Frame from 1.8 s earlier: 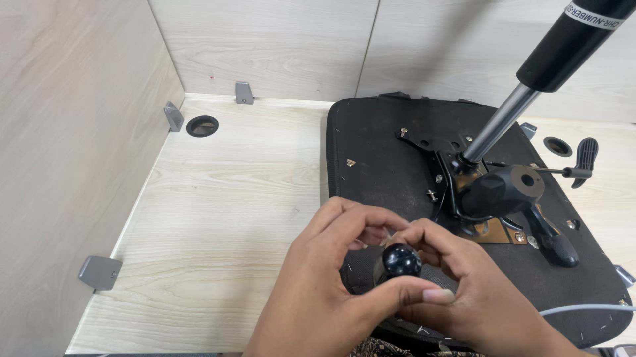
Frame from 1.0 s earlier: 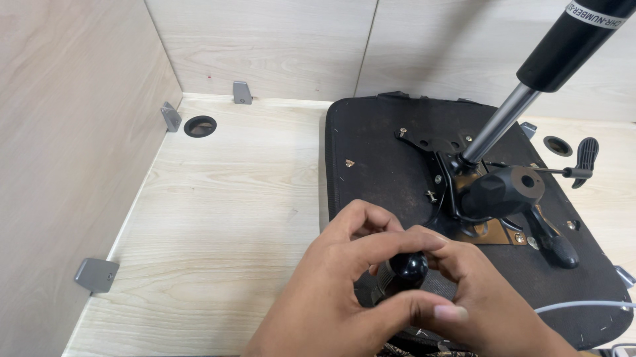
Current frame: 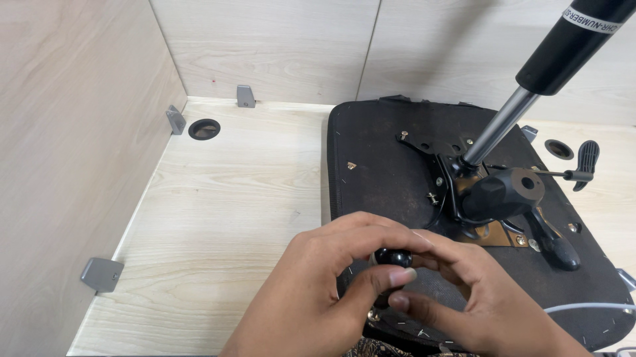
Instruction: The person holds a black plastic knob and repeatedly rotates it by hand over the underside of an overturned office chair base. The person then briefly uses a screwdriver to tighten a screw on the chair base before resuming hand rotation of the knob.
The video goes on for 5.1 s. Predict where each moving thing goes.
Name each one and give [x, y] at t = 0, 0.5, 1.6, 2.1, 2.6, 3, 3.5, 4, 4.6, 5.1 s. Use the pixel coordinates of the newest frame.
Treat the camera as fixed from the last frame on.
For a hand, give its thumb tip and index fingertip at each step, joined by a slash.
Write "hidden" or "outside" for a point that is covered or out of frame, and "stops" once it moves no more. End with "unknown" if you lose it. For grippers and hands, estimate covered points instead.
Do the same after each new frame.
black-handled screwdriver: [392, 268] [405, 259] [403, 268] [410, 269] [401, 264] [403, 268] [395, 281] [399, 261] [412, 265] [401, 273]
left hand: [406, 274]/[424, 252] [441, 278]/[409, 244] [409, 291]/[422, 256] [445, 291]/[410, 250] [413, 282]/[423, 254] [442, 292]/[424, 238] [439, 307]/[425, 248] [414, 274]/[418, 237] [424, 288]/[441, 234] [436, 298]/[434, 252]
right hand: [395, 304]/[381, 255] [390, 292]/[403, 245] [400, 304]/[386, 260] [404, 303]/[402, 255] [403, 301]/[395, 246] [400, 310]/[387, 242] [407, 307]/[388, 247] [395, 303]/[386, 254] [404, 304]/[399, 248] [400, 307]/[391, 250]

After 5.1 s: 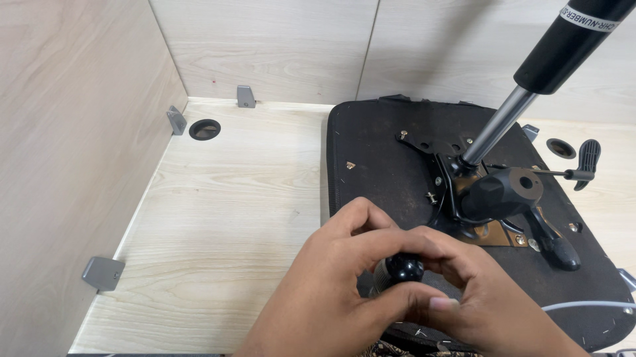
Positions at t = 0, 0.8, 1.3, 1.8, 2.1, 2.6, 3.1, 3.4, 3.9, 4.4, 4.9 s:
black-handled screwdriver: [399, 272] [388, 263] [396, 263] [383, 275] [395, 261] [389, 264] [398, 260] [397, 257] [403, 263] [403, 272] [393, 268]
left hand: [433, 296]/[432, 250] [390, 257]/[417, 233] [421, 291]/[428, 243] [375, 285]/[426, 240] [431, 293]/[405, 245] [403, 268]/[403, 237] [411, 281]/[418, 233] [409, 275]/[406, 241] [420, 280]/[415, 237] [434, 303]/[438, 256] [406, 277]/[414, 247]
right hand: [398, 306]/[390, 249] [390, 289]/[385, 237] [391, 286]/[391, 239] [392, 302]/[378, 252] [391, 299]/[389, 265] [398, 294]/[384, 243] [392, 291]/[400, 247] [397, 291]/[388, 252] [394, 302]/[387, 242] [396, 290]/[392, 249] [392, 297]/[385, 254]

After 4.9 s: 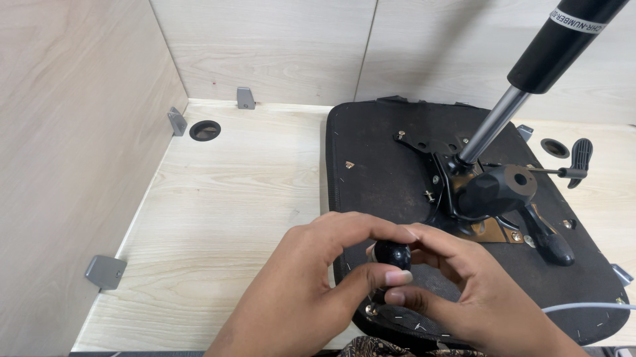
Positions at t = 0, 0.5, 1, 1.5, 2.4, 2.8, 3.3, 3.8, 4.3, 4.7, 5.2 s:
left hand: [402, 273]/[410, 244] [407, 277]/[400, 229] [418, 303]/[425, 257] [391, 262]/[401, 231] [394, 255]/[407, 232] [422, 267]/[417, 218] [418, 289]/[407, 241] [394, 266]/[410, 239] [418, 289]/[416, 237] [405, 283]/[410, 244] [416, 277]/[415, 234]
right hand: [390, 294]/[382, 252] [390, 294]/[377, 245] [391, 299]/[383, 244] [390, 286]/[379, 240] [392, 291]/[382, 243] [384, 296]/[390, 239] [399, 290]/[389, 255] [387, 293]/[381, 242] [396, 289]/[386, 241] [388, 293]/[376, 254] [392, 300]/[389, 246]

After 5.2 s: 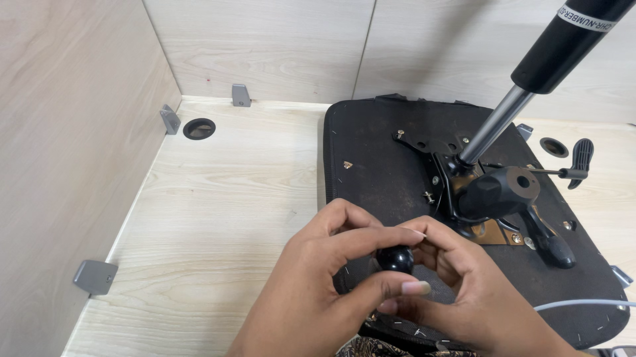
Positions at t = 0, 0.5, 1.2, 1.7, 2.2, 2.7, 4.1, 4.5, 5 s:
black-handled screwdriver: [393, 265] [391, 276] [390, 266] [390, 279] [387, 269] [400, 275] [401, 276] [408, 282] [402, 271]
left hand: [417, 283]/[416, 238] [390, 293]/[413, 255] [421, 282]/[410, 246] [426, 324]/[426, 265] [407, 288]/[413, 256] [421, 301]/[415, 235] [418, 302]/[415, 258] [442, 327]/[425, 274] [423, 295]/[405, 206]
right hand: [392, 306]/[389, 250] [394, 309]/[383, 243] [391, 305]/[382, 250] [402, 311]/[379, 256] [386, 306]/[370, 258] [386, 316]/[375, 249] [397, 302]/[374, 270] [403, 312]/[389, 260] [403, 293]/[381, 252]

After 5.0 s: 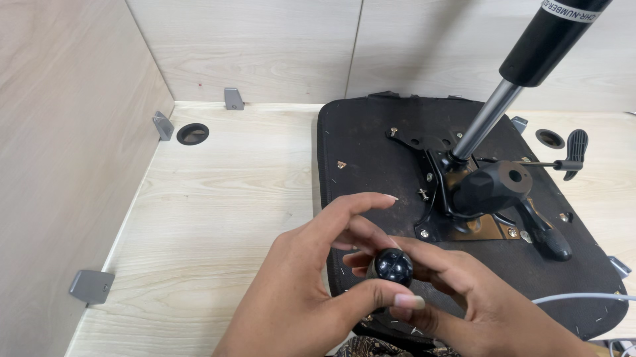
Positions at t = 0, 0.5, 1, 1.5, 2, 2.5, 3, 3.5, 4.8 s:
black-handled screwdriver: [391, 271] [388, 270] [391, 279] [375, 273] stops
left hand: [409, 295]/[391, 206] [410, 291]/[399, 225] [429, 311]/[418, 270] [395, 283]/[396, 256] [422, 301]/[418, 248] [405, 284]/[399, 223] [418, 312]/[411, 251] [388, 273]/[406, 244] [392, 293]/[404, 257]
right hand: [392, 293]/[372, 252] [389, 292]/[369, 257] [382, 312]/[383, 266] [382, 298]/[355, 255] [390, 306]/[381, 253] [381, 304]/[366, 247] [395, 303]/[378, 247] [382, 302]/[373, 244] [380, 297]/[365, 251]

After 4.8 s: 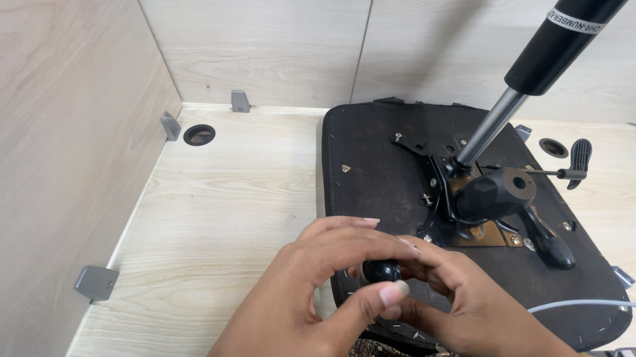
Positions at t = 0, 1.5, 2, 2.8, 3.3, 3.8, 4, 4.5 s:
black-handled screwdriver: [381, 275] [387, 275] [376, 280] [383, 277] [382, 274] [394, 288] [387, 280] [397, 287]
left hand: [397, 295]/[409, 260] [404, 296]/[415, 270] [404, 305]/[406, 265] [417, 317]/[413, 262] [407, 300]/[400, 259] [419, 323]/[420, 258] [406, 307]/[397, 272] [394, 304]/[403, 271]
right hand: [384, 299]/[369, 254] [380, 308]/[385, 258] [382, 301]/[368, 257] [394, 310]/[378, 257] [387, 301]/[369, 251] [391, 324]/[380, 260] [390, 320]/[369, 256] [380, 321]/[390, 273]

